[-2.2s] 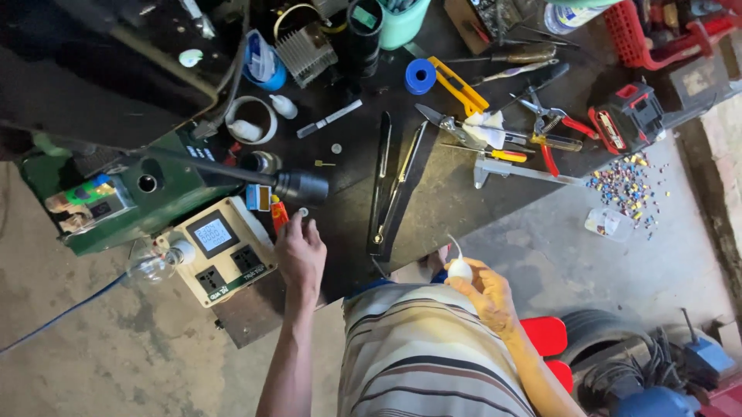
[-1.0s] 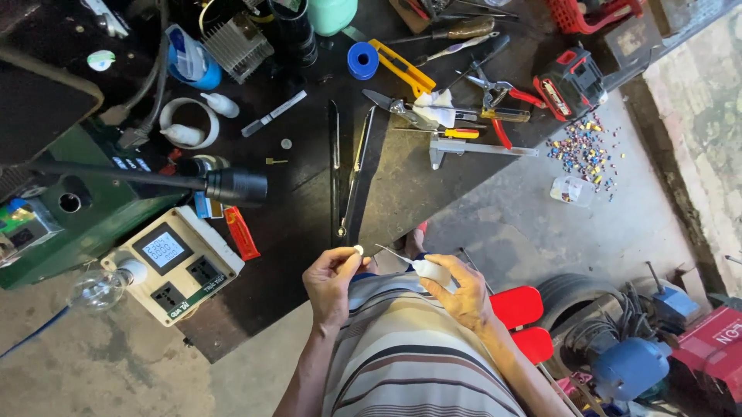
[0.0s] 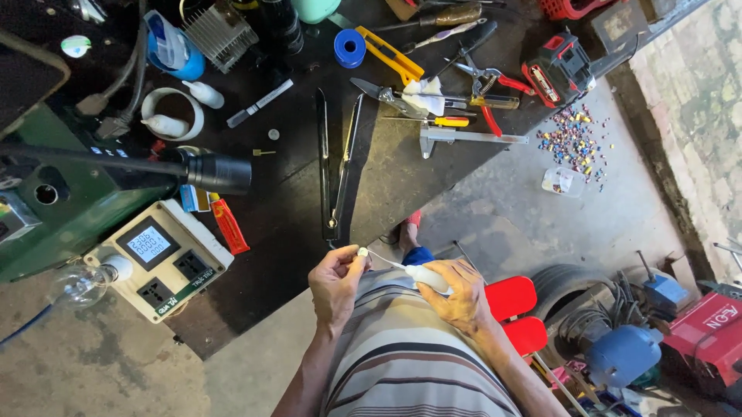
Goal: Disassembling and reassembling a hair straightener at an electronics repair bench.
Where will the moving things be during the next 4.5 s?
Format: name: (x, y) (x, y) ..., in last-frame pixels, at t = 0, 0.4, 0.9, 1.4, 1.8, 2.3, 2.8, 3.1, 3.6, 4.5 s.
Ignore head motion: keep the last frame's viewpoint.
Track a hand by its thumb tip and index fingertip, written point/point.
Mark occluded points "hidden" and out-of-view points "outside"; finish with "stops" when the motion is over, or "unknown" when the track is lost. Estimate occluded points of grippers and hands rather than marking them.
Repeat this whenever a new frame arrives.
small round silver hinge cap: (363, 251) (367, 252) (367, 253) (367, 253) (367, 253) (367, 253) (367, 253) (368, 254) (368, 256) (299, 286)
black gooseneck work lamp: (218, 174) (218, 174) (218, 174) (218, 174) (218, 174) (218, 174) (218, 174) (218, 174) (218, 174) (241, 173)
left hand: (367, 261)/(360, 246) (369, 261)/(363, 246) (372, 262)/(364, 247) (372, 261)/(364, 246) (372, 260)/(366, 246) (371, 260)/(365, 246) (370, 261)/(365, 246) (371, 261)/(366, 246) (370, 262)/(364, 248) (299, 290)/(298, 283)
right hand: (418, 283)/(424, 268) (419, 287)/(425, 271) (420, 287)/(426, 271) (420, 288)/(425, 271) (420, 287)/(425, 271) (421, 287)/(426, 271) (420, 287)/(427, 271) (420, 288)/(427, 273) (422, 287)/(428, 270) (279, 191)/(276, 173)

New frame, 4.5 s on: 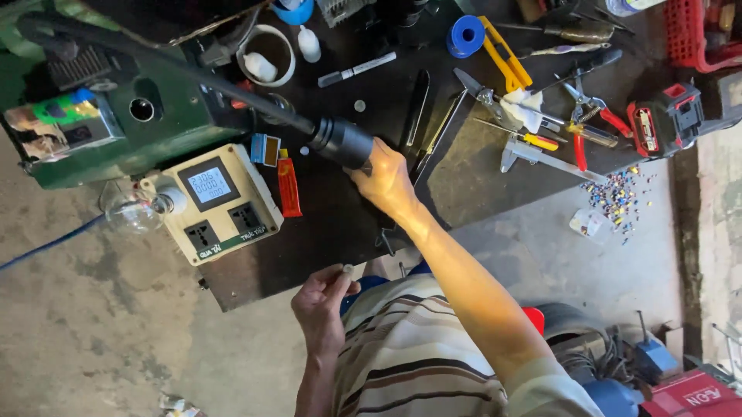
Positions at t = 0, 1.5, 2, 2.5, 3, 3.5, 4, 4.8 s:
black hair straightener: (420, 148) (420, 148) (409, 154) (402, 161) stops
small round silver hinge cap: (348, 269) (424, 233) (389, 217) stops
left hand: (348, 274)/(346, 266) (425, 239)/(417, 247) (391, 239)/(379, 237) (395, 226)/(367, 227) (396, 221)/(371, 218) (395, 223)/(373, 219) stops
right hand: (350, 167)/(355, 148) (425, 231)/(421, 235) (389, 212)/(395, 208) (392, 210)/(398, 204) (390, 209)/(397, 204) (389, 212)/(393, 207) (394, 209)/(393, 206) (393, 205)/(397, 200)

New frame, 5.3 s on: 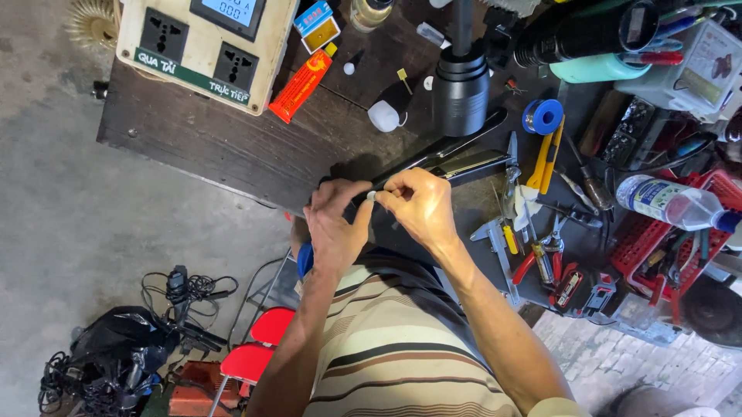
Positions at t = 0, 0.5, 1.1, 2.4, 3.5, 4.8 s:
black hair straightener: (425, 163) (447, 162) (463, 160) (460, 165) (450, 167) (465, 204)
left hand: (371, 203)/(369, 185) (374, 198)/(377, 191) (380, 205)/(368, 183) (370, 203)/(368, 189) (372, 205)/(372, 186) (368, 214)/(373, 215)
right hand: (380, 196)/(386, 190) (394, 234)/(399, 212) (382, 203)/(383, 202) (373, 203)/(381, 201) (367, 201)/(377, 208) (401, 214)/(404, 207)

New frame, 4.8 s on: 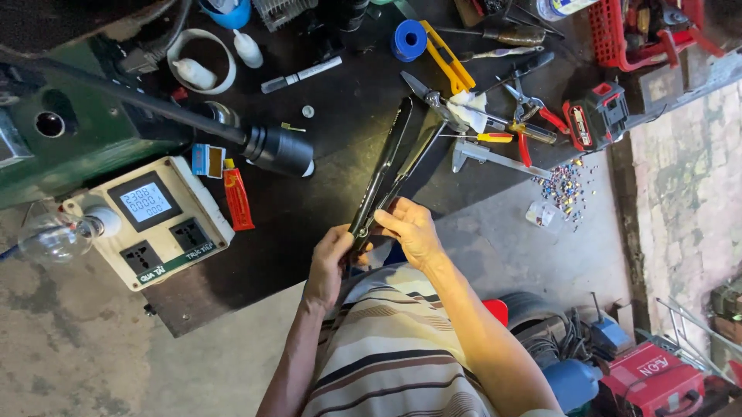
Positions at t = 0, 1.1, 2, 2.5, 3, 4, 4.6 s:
black hair straightener: (391, 174) (375, 185) stops
small round silver hinge cap: (307, 111) (307, 111) (352, 199) (376, 247) (375, 249) (353, 236) (352, 235)
left hand: (350, 234)/(358, 229) (306, 256)/(301, 247) (365, 271)/(358, 254) (382, 257)/(371, 246) (372, 256)/(366, 252) (352, 241)/(346, 241) (349, 248)/(338, 243)
right hand: (372, 213)/(373, 204) (325, 131)/(319, 124) (342, 198)/(353, 202) (377, 247)/(380, 253) (378, 254)/(372, 250) (355, 235)/(351, 233) (358, 236)/(353, 229)

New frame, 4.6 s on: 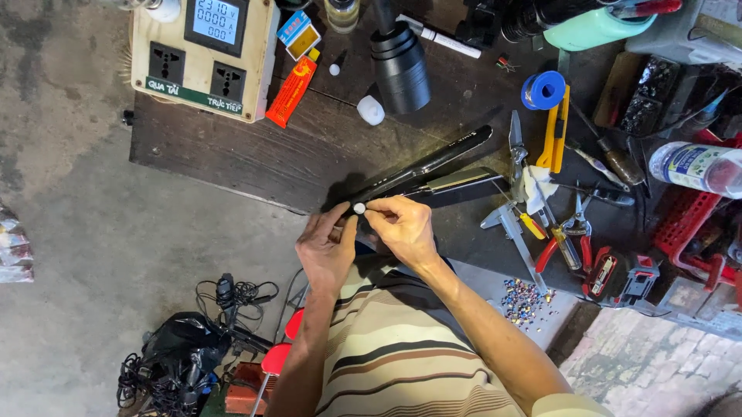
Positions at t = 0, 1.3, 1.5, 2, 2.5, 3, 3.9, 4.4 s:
black hair straightener: (417, 178) (417, 178) (417, 178) (418, 176) (418, 175) (417, 174) (428, 184) (496, 269)
small round silver hinge cap: (359, 208) (360, 205) (359, 204) (360, 205) (360, 204) (360, 203) (373, 225) (422, 287)
left hand: (351, 217)/(347, 204) (355, 212)/(355, 203) (354, 205)/(354, 201) (358, 208)/(344, 195) (358, 206)/(346, 194) (361, 209)/(346, 195) (384, 248)/(368, 227) (422, 307)/(418, 280)
right hand: (367, 214)/(368, 205) (366, 207)/(367, 203) (368, 207)/(367, 205) (368, 206)/(372, 206) (368, 204)/(374, 209) (367, 207)/(378, 213) (402, 248)/(402, 226) (456, 296)/(443, 248)

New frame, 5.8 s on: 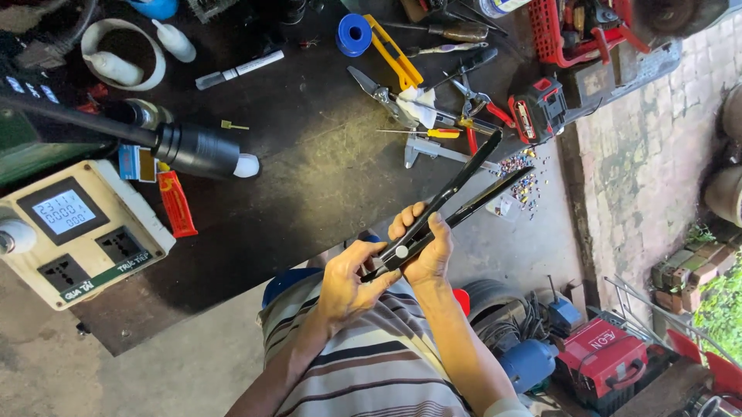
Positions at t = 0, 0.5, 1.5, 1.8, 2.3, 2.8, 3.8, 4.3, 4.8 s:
black hair straightener: (446, 212) (453, 218) (359, 215) (290, 273) (304, 299) (350, 286) (370, 294) (398, 266) (433, 221)
small round silver hinge cap: hidden hidden hidden (361, 282) (368, 281) (405, 260) hidden hidden hidden
left hand: (400, 272)/(386, 243) (400, 274)/(395, 253) (410, 284)/(403, 267) (293, 259)/(303, 243) (323, 316)/(309, 276) (369, 294)/(352, 269) (416, 301)/(391, 267) (414, 296)/(370, 254) (393, 263)/(368, 231)
right hand: (433, 214)/(417, 214) (411, 230)/(412, 227) (373, 256)/(396, 224) (372, 316)/(371, 261) (376, 298)/(370, 267) (417, 275)/(405, 242) (413, 271)/(388, 256) (436, 252)/(403, 237) (442, 226)/(443, 200)

